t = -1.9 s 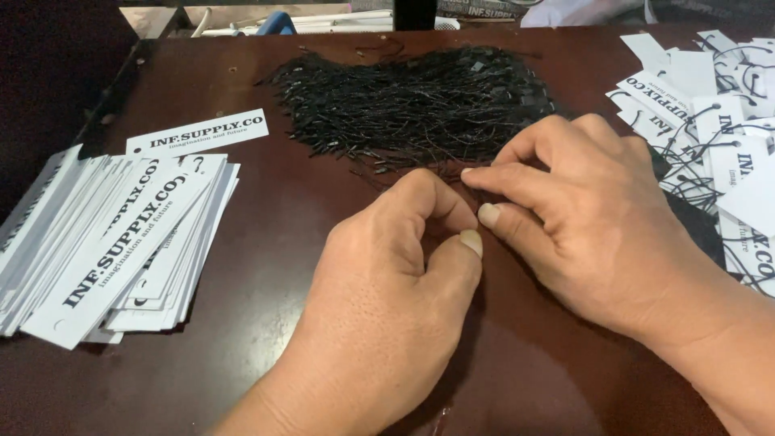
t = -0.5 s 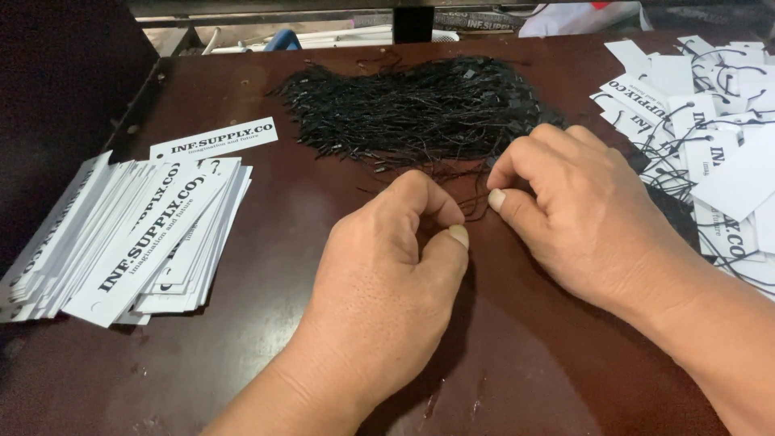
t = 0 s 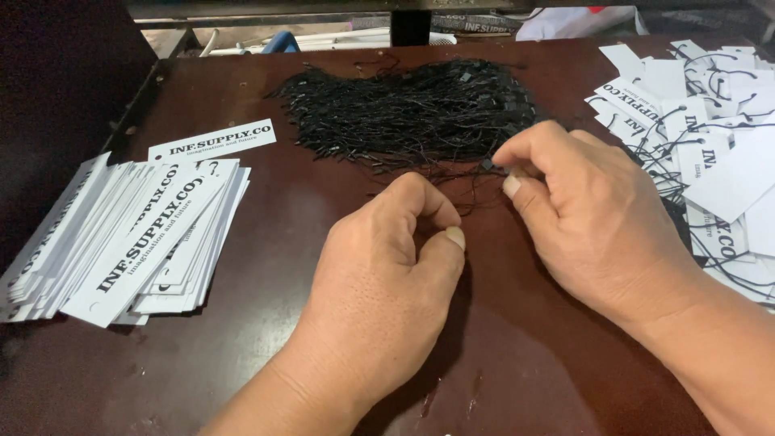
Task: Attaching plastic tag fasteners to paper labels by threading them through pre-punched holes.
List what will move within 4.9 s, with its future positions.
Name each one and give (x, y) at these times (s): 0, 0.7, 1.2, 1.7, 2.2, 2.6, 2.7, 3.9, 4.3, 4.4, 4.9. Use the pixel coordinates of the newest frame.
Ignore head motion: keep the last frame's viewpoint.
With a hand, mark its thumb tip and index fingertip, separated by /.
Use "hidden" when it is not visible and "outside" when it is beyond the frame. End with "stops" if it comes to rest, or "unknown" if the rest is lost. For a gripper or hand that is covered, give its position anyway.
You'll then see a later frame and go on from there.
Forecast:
black string tag fastener: (499, 177) (504, 172) (516, 168) (514, 172) (512, 164) (521, 170) (523, 176) (530, 178) (526, 181) (523, 184) (547, 166)
left hand: (443, 237)/(450, 244) (443, 239)/(450, 248) (444, 239)/(451, 248) (445, 239)/(450, 246) (443, 241)/(449, 245) (445, 240)/(450, 245) (444, 241)/(450, 245) (446, 240)/(452, 245) (463, 199)/(486, 188) (481, 189)/(495, 157) (517, 160)/(515, 175)
right hand: (516, 183)/(507, 168) (525, 174)/(500, 161) (531, 172)/(520, 154) (528, 174)/(534, 171) (526, 164)/(511, 150) (536, 169)/(515, 159) (530, 168)/(527, 167) (533, 173)/(520, 160) (530, 167)/(508, 163) (526, 171)/(510, 166) (578, 158)/(540, 145)

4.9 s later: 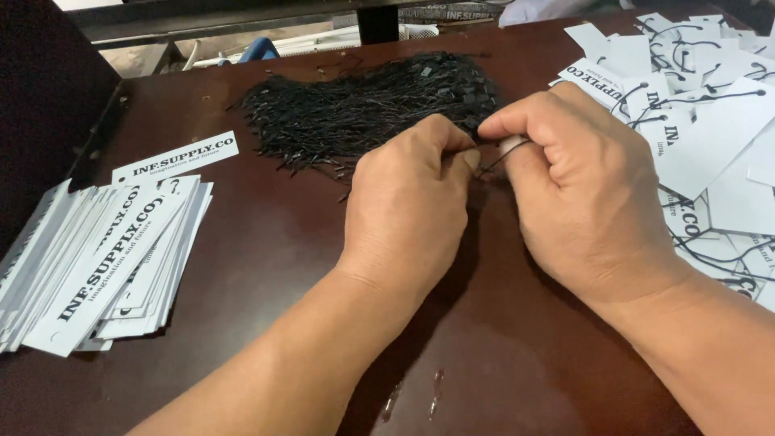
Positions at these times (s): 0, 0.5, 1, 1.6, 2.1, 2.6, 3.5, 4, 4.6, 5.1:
black string tag fastener: (499, 157) (502, 154) (487, 148) (471, 151) (468, 164) (480, 144) (489, 141) (498, 139) (513, 128) (500, 152)
left hand: (469, 153)/(471, 169) (468, 152)/(473, 145) (480, 185)/(476, 173) (435, 142)/(436, 164) (444, 161)/(465, 163) (432, 150)/(448, 145) (422, 156)/(440, 142) (442, 164)/(435, 125) (462, 157)/(461, 165) (468, 148)/(452, 161)
right hand: (528, 146)/(490, 137) (515, 147)/(497, 134) (506, 149)/(499, 134) (495, 164)/(470, 153) (470, 169)/(481, 167) (502, 150)/(497, 159) (511, 151)/(513, 146) (513, 151)/(517, 143) (532, 133)/(534, 130) (533, 144)/(510, 126)

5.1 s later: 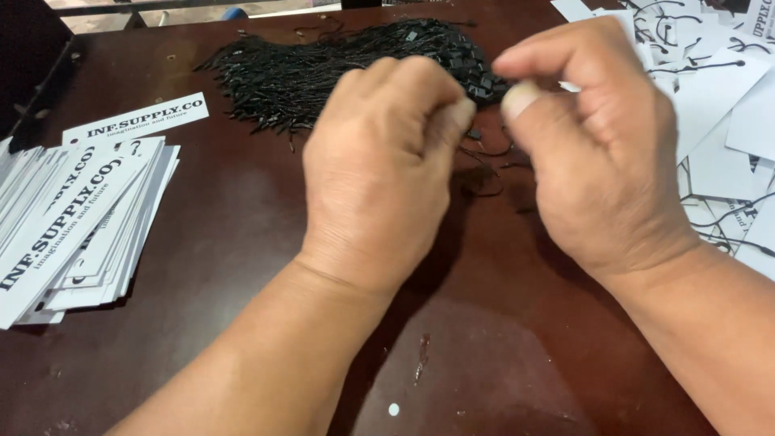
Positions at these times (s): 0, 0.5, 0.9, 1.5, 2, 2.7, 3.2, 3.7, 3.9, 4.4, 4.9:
white INF.SUPPLY.CO paper label: (53, 233) (53, 233) (53, 233) (53, 233) (53, 233) (53, 233) (53, 233) (94, 181) (109, 163) (63, 234) (33, 237)
black string tag fastener: (490, 107) (470, 116) (519, 101) (519, 81) (503, 93) (483, 110) (474, 124) (462, 132) stops
left hand: (457, 102)/(441, 115) (458, 112)/(453, 126) (428, 99)/(422, 117) (447, 102)/(434, 89) (481, 106)/(469, 31) (467, 107)/(450, 124) (458, 108)/(437, 125) (184, 138)/(136, 138) (111, 178)/(74, 191) (110, 201)/(48, 211) (66, 181)/(50, 185)
right hand: (525, 98)/(501, 80) (474, 119)/(475, 144) (558, 66)/(535, 92) (550, 77)/(548, 42) (476, 148)/(469, 130) (477, 113)/(493, 117) (484, 136)/(479, 139) (481, 135)/(485, 152) (480, 140)/(486, 159) stops

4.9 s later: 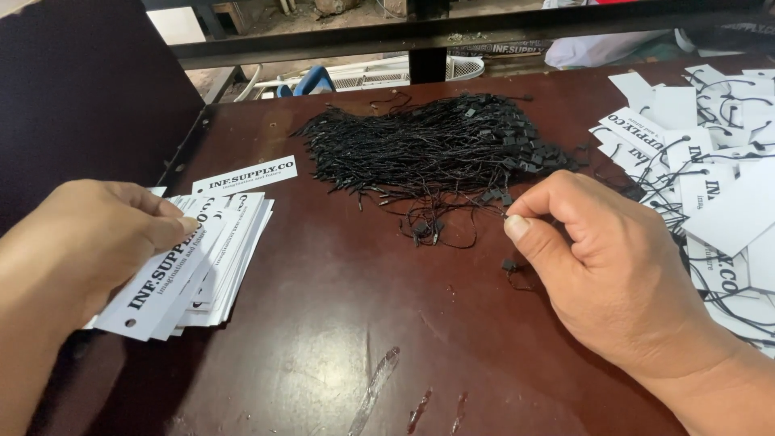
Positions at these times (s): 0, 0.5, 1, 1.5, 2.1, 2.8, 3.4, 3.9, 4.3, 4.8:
white INF.SUPPLY.CO paper label: (167, 266) (168, 262) (190, 259) (299, 249) (489, 263) (485, 273) (483, 273) (487, 275) (490, 279) (510, 323)
black string tag fastener: (505, 216) (507, 216) (508, 216) (506, 220) (522, 211) (516, 219) (514, 229) (524, 217) hidden hidden
left hand: (194, 225)/(183, 228) (184, 235)/(189, 219) (189, 236)/(193, 229) (290, 255)/(313, 205) (480, 271)/(518, 219) (491, 276)/(515, 221) (495, 269)/(513, 233) (493, 278)/(525, 231) (504, 277)/(532, 236) (505, 228)/(515, 244)
right hand: (521, 221)/(527, 237) (525, 220)/(529, 238) (529, 224)/(533, 240) (525, 227)/(528, 232) (531, 218)/(536, 221) (527, 229)/(532, 237) (526, 237)/(530, 249) (546, 226)/(540, 242) (541, 229)/(536, 249) (519, 226)/(526, 241)

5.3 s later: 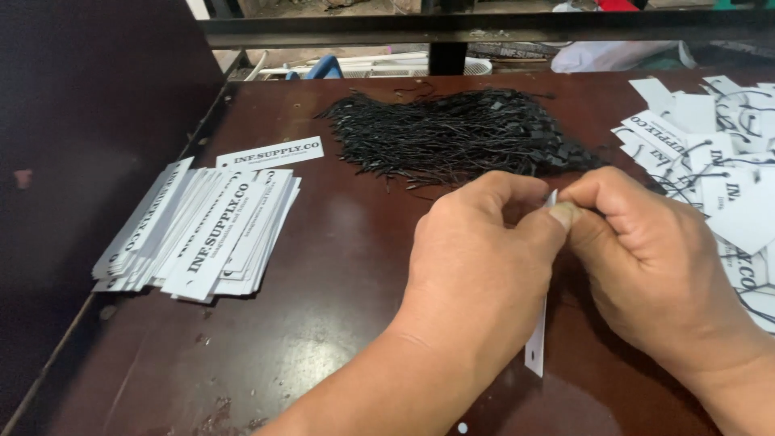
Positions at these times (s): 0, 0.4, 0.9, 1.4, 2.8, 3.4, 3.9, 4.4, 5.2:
white INF.SUPPLY.CO paper label: (541, 297) (549, 199) (502, 280) (470, 179) (543, 229) (527, 262) (543, 233) (537, 228) (540, 226)
black string tag fastener: hidden hidden (549, 201) (549, 196) (600, 167) (592, 173) hidden hidden (555, 204)
left hand: (561, 212)/(566, 215) (545, 210)/(557, 210) (523, 223)/(542, 216) (474, 113)/(483, 103) (507, 248)/(520, 232) (517, 246)/(550, 212) (540, 256)/(573, 214) (546, 235)/(556, 210) (555, 228)/(562, 215)
right hand: (567, 209)/(563, 223) (562, 214)/(563, 230) (561, 210)/(558, 221) (562, 206)/(557, 223) (590, 184)/(581, 204) (595, 184)/(593, 196) (573, 210)/(566, 225) (563, 215)/(562, 239) (567, 214)/(567, 241)

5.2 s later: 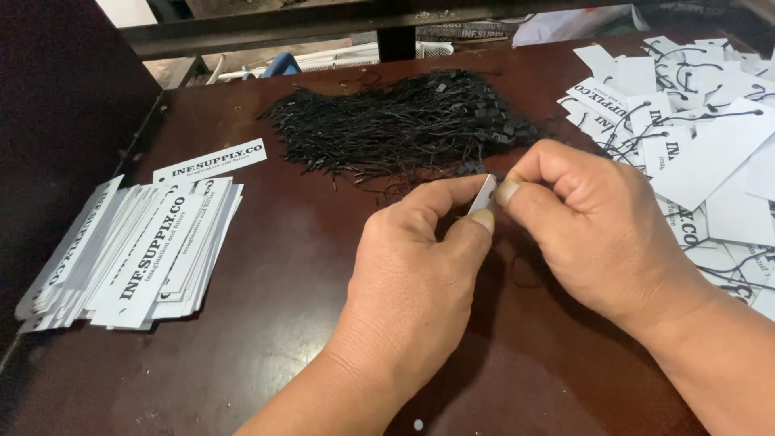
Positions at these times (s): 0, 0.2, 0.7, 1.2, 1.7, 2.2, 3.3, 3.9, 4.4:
white INF.SUPPLY.CO paper label: (478, 208) (467, 255) (449, 232) (484, 267) (502, 270) (501, 227) (514, 236) (524, 188) (531, 185)
black string tag fastener: (498, 183) (496, 182) (489, 178) (503, 180) (485, 172) (465, 163) (471, 187) (482, 171) (482, 163)
left hand: (488, 210)/(502, 194) (475, 205)/(495, 190) (457, 173)/(471, 169) (484, 196)/(505, 206) (482, 179)/(473, 197) (425, 165)/(439, 173) (456, 202)/(457, 201) (446, 226)/(441, 255) (432, 227)/(430, 254)
right hand: (510, 193)/(513, 220) (510, 187)/(514, 211) (508, 184)/(510, 198) (509, 190)/(508, 212) (525, 186)/(485, 198) (520, 181)/(510, 176) (505, 206)/(499, 181) (523, 194)/(503, 138) (526, 186)/(510, 139)

